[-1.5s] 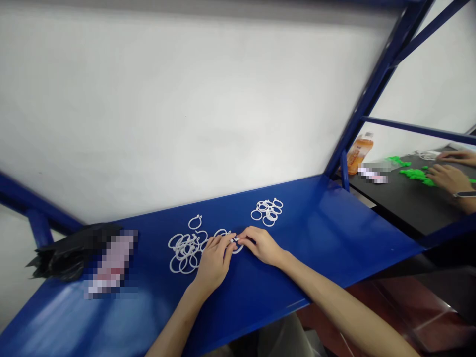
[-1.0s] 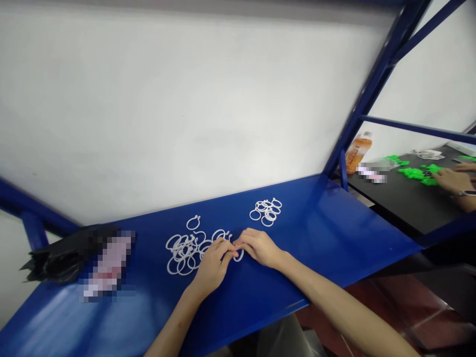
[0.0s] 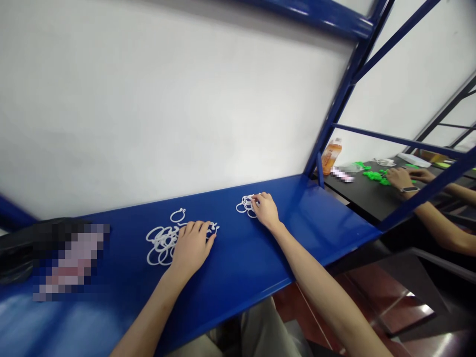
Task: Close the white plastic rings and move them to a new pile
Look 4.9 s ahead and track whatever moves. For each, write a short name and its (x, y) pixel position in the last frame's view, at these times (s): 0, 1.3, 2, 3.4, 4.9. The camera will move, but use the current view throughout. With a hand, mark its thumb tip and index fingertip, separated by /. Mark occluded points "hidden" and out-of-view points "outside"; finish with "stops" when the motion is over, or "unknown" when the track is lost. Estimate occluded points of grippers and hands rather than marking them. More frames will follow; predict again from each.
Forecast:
white plastic ring: (211, 228) (219, 234) (227, 235) (252, 208) hidden
white plastic ring: hidden hidden hidden (217, 236) (227, 243)
left hand: (214, 233)/(213, 224) (219, 228)/(220, 227) (220, 231)/(218, 235) (222, 237)/(217, 229) (216, 235)/(219, 240)
right hand: (253, 199)/(251, 199) (223, 231)/(219, 230) (224, 229)/(222, 227) (245, 207)/(249, 195) (227, 234)/(223, 239)

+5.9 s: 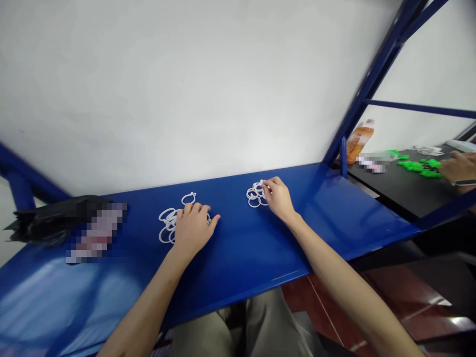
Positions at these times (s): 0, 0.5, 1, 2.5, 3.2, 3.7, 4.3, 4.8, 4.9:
white plastic ring: hidden hidden (212, 216) (229, 218) (236, 212) (265, 187) hidden hidden hidden
white plastic ring: (188, 199) (188, 199) (188, 199) (188, 199) (188, 199) (202, 202) (219, 205) (233, 212) (231, 213)
left hand: (217, 214)/(211, 210) (214, 219)/(215, 213) (214, 211)/(222, 208) (223, 214)/(224, 220) (226, 214)/(224, 212) (206, 200)/(199, 193) (217, 208)/(220, 208) (229, 214)/(229, 216) (231, 215)/(231, 215)
right hand: (263, 185)/(258, 183) (266, 184)/(263, 180) (243, 202)/(239, 199) (233, 214)/(230, 219) (237, 205)/(232, 206) (264, 182)/(263, 183) (250, 194)/(246, 195) (240, 212)/(234, 209) (237, 211)/(233, 207)

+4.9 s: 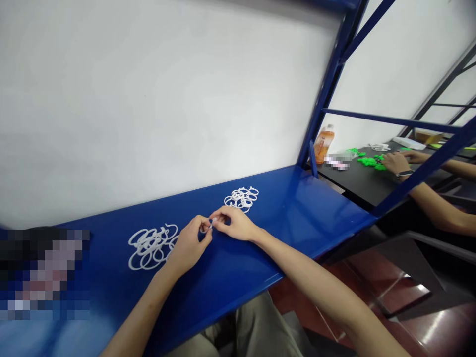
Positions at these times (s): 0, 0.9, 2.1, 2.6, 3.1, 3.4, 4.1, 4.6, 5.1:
white plastic ring: (207, 227) (208, 228) (252, 195) hidden hidden hidden hidden hidden hidden
white plastic ring: hidden hidden (190, 237) (194, 224) (211, 227) (211, 231) (218, 223) (253, 196) hidden
white plastic ring: hidden hidden hidden hidden hidden hidden hidden (183, 246) (201, 234)
left hand: (210, 229)/(209, 228) (215, 231)/(212, 219) (185, 229)/(185, 232) (186, 223)/(189, 216) (207, 227)/(210, 219) (215, 234)/(214, 222) (211, 231)/(213, 219) (183, 240)/(190, 238) (196, 227)/(196, 229)
right hand: (215, 224)/(211, 220) (214, 222)/(213, 219) (252, 192)/(250, 194) (238, 193)/(238, 197) (212, 219)/(212, 219) (212, 223)/(213, 224) (217, 212)/(218, 214) (252, 192)/(252, 193) (230, 201)/(230, 204)

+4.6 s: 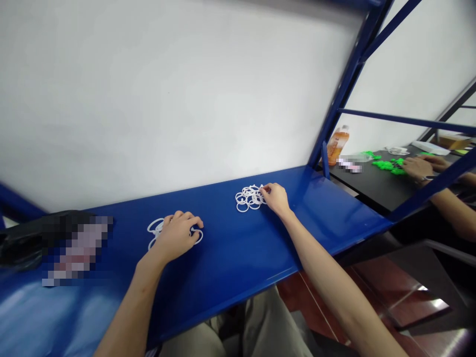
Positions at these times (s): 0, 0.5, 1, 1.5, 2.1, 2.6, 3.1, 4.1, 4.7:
white plastic ring: (196, 236) (213, 226) (228, 218) (227, 221) (242, 204) (264, 195) hidden hidden hidden
white plastic ring: hidden hidden hidden hidden hidden (186, 223) (197, 224) (222, 221) (231, 212)
left hand: (195, 230)/(202, 229) (208, 219)/(209, 221) (225, 224)/(224, 213) (217, 220)/(220, 222) (210, 217)/(213, 209) (186, 220)/(189, 213) (192, 218)/(191, 220) (216, 216)/(215, 210) (216, 217)/(214, 208)
right hand: (262, 189)/(261, 191) (242, 196)/(241, 200) (224, 212)/(227, 214) (220, 233)/(218, 217) (235, 208)/(235, 199) (259, 191)/(266, 191) (255, 187)/(256, 188) (223, 216)/(224, 216) (234, 206)/(231, 207)

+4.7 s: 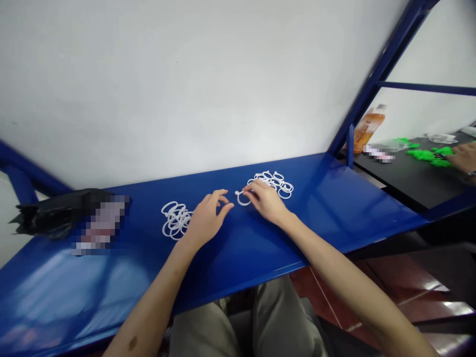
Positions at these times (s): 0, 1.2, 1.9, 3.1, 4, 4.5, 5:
white plastic ring: hidden hidden (193, 208) (229, 204) (234, 208) (246, 200) (277, 185)
left hand: (229, 203)/(227, 193) (204, 200)/(209, 197) (191, 203)/(195, 198) (223, 202)/(220, 207) (230, 202)/(230, 209) (230, 206)/(229, 206) (202, 209)/(205, 205)
right hand: (248, 192)/(244, 193) (258, 186)/(255, 186) (256, 189)/(254, 189) (233, 208)/(232, 203) (239, 206)/(227, 201) (249, 195)/(241, 194) (275, 189)/(273, 189)

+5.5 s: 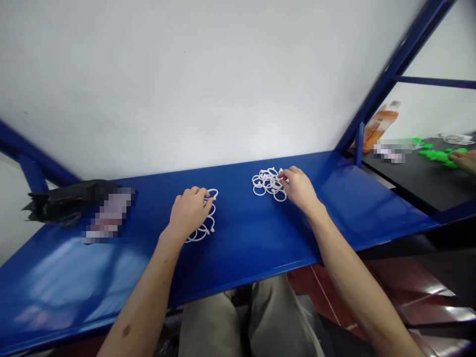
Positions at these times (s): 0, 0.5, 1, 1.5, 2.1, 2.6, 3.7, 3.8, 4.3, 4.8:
white plastic ring: (212, 194) (236, 201) (241, 213) (266, 184) hidden hidden hidden hidden hidden hidden
white plastic ring: hidden hidden hidden hidden (209, 206) (216, 201) (260, 193) (269, 185) hidden hidden
white plastic ring: hidden hidden hidden hidden hidden hidden hidden hidden (205, 222) (231, 207)
left hand: (210, 198)/(208, 199) (231, 194)/(234, 204) (235, 202)/(238, 211) (220, 195)/(220, 194) (210, 201)/(208, 197) (211, 194)/(212, 194) (229, 202)/(232, 196) (214, 203)/(221, 196) (205, 214)/(209, 210) (228, 200)/(229, 201)
right hand: (282, 179)/(278, 179) (242, 200)/(237, 199) (241, 207)/(238, 213) (263, 182)/(257, 179) (274, 184)/(271, 183) (259, 187)/(256, 187) (260, 188)/(252, 187) (270, 181)/(264, 181) (272, 187)/(270, 187) (241, 203)/(239, 195)

